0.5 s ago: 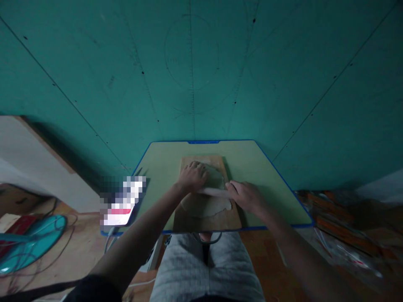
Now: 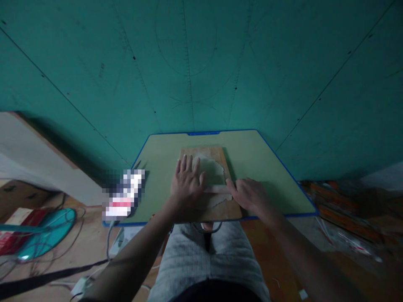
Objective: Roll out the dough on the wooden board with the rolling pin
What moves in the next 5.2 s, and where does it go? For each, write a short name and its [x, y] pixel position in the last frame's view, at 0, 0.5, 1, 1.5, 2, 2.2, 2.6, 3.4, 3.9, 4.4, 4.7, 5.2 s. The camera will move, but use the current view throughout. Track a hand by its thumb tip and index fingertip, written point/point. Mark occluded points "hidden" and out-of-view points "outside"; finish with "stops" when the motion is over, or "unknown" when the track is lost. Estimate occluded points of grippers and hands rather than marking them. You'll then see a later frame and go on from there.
wooden rolling pin: [214, 190] [216, 198] [215, 178] [215, 188] [216, 200] [217, 202] [218, 206] [211, 174] [205, 165] [199, 161] [210, 165] [207, 165]
left hand: [204, 174]/[202, 160] [202, 195]/[199, 181] [199, 173]/[201, 169] [201, 184]/[193, 170] [202, 211]/[197, 192] [202, 217]/[198, 197] [201, 229]/[198, 207] [205, 174]/[195, 164] [200, 162]/[191, 155] [194, 155]/[186, 154] [214, 172]/[202, 163] [219, 184]/[209, 165]
right hand: [226, 183]/[232, 190] [236, 198]/[231, 193] [230, 173]/[232, 177] [235, 184]/[235, 186] [240, 196]/[239, 198] [241, 196]/[242, 200] [242, 199]/[242, 200] [227, 161]/[227, 163] [209, 150]/[205, 146] [201, 141]/[199, 142] [214, 150]/[212, 152] [207, 157]/[205, 153]

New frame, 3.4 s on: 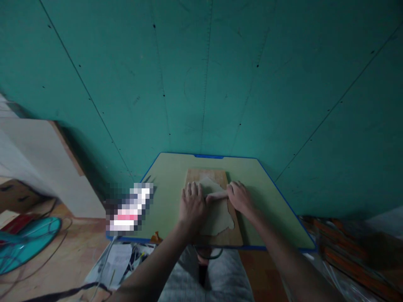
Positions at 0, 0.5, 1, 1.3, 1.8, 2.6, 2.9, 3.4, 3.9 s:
wooden rolling pin: [214, 196] [208, 187] [203, 181] [213, 187] [211, 187] [201, 188] [212, 196] [213, 192] [215, 188]
left hand: [208, 196]/[200, 185] [205, 183]/[196, 175] [200, 175]/[192, 173] [217, 195]/[206, 184] [221, 208]/[213, 187] [198, 194]/[195, 182] [205, 193]/[196, 181] [205, 177]/[199, 170] [206, 170]/[201, 170]
right hand: [230, 185]/[229, 188] [213, 172]/[210, 168] [207, 163]/[204, 164] [218, 174]/[216, 175] [211, 179]/[209, 174] [201, 174]/[199, 171] [223, 197]/[222, 189] [224, 190]/[229, 192] [224, 181]/[230, 191]

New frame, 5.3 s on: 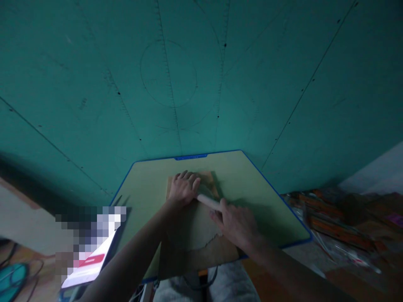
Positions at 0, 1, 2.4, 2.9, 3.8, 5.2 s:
wooden rolling pin: [209, 202] [210, 195] [186, 192] [187, 186] [143, 220] [210, 210]
flat sheet of dough: [196, 220] [196, 220] [196, 220] [196, 220] [187, 210] [190, 222]
left hand: [198, 179]/[197, 179] [200, 171]/[199, 172] [186, 199]/[177, 185] [181, 201]/[179, 196] [141, 247]/[145, 254] [201, 206]/[197, 190]

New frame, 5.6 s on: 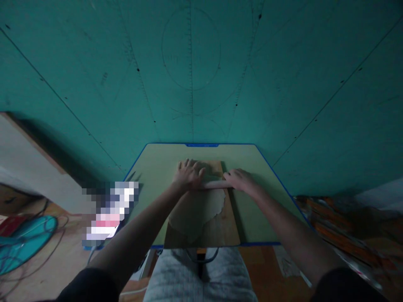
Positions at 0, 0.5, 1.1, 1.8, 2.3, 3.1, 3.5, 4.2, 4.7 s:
wooden rolling pin: [214, 185] [218, 211] [221, 199] [220, 199] [216, 196] [208, 179] [213, 184] [210, 175] [208, 170]
left hand: [204, 172]/[202, 168] [202, 202]/[200, 191] [208, 180]/[208, 171] [211, 200]/[211, 191] [213, 202]/[207, 187] [201, 161]/[195, 163] [208, 177]/[200, 174] [204, 166]/[197, 164] [201, 159]/[195, 160]
right hand: [226, 181]/[226, 181] [235, 206]/[238, 214] [234, 197]/[234, 197] [233, 191]/[236, 195] [226, 195]/[233, 195] [219, 159]/[219, 163] [221, 174]/[224, 176] [217, 164]/[220, 166] [215, 158]/[218, 160]

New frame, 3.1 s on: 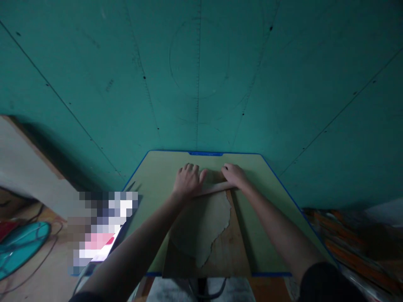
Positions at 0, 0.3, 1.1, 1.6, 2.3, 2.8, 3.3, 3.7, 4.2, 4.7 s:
wooden rolling pin: [211, 189] [217, 195] [214, 185] [212, 179] [241, 185] [245, 197] [251, 195] [255, 195] [255, 197] [254, 200]
flat sheet of dough: [201, 221] [201, 221] [201, 221] [201, 221] [201, 221] [201, 221] [201, 221] [198, 215] [199, 213] [202, 209]
wooden cutting board: [205, 221] [205, 221] [205, 221] [205, 221] [203, 210] [202, 210] [202, 214] stops
left hand: [205, 171]/[198, 171] [212, 188]/[203, 184] [208, 176]/[200, 173] [204, 168]/[198, 168] [214, 274]/[216, 269] [194, 274]/[201, 274] [188, 195]/[180, 189] [177, 191]/[173, 193] [187, 187]/[183, 188] [199, 188]/[197, 184]
right hand: [223, 167]/[223, 172] [226, 185]/[228, 187] [221, 173]/[224, 175] [219, 167]/[222, 169] [257, 188]/[253, 200] [265, 205]/[261, 211] [271, 206]/[265, 211] stops

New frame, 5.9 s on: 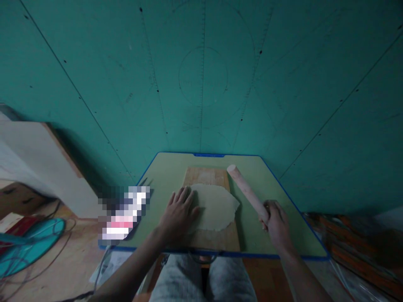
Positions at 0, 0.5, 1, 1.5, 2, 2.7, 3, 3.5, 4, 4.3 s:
wooden rolling pin: [250, 195] [249, 195] [252, 196] [250, 195] [251, 194] [250, 197] [248, 199] [245, 197] [216, 207] [219, 210]
left hand: [196, 206]/[193, 192] [172, 203]/[174, 193] [166, 206]/[168, 207] [170, 209]/[174, 207] [168, 197]/[168, 197] [173, 178]/[171, 182] [174, 177]/[173, 181] [169, 180]/[169, 182] [175, 199]/[185, 191] [209, 210]/[209, 209]
right hand: [268, 201]/[263, 208] [266, 201]/[264, 208] [267, 202]/[264, 207] [267, 201]/[264, 207] [268, 201]/[265, 207] [268, 202]/[264, 207] [266, 201]/[263, 208] [264, 199]/[262, 207] [240, 202]/[242, 205] [235, 203]/[237, 207]

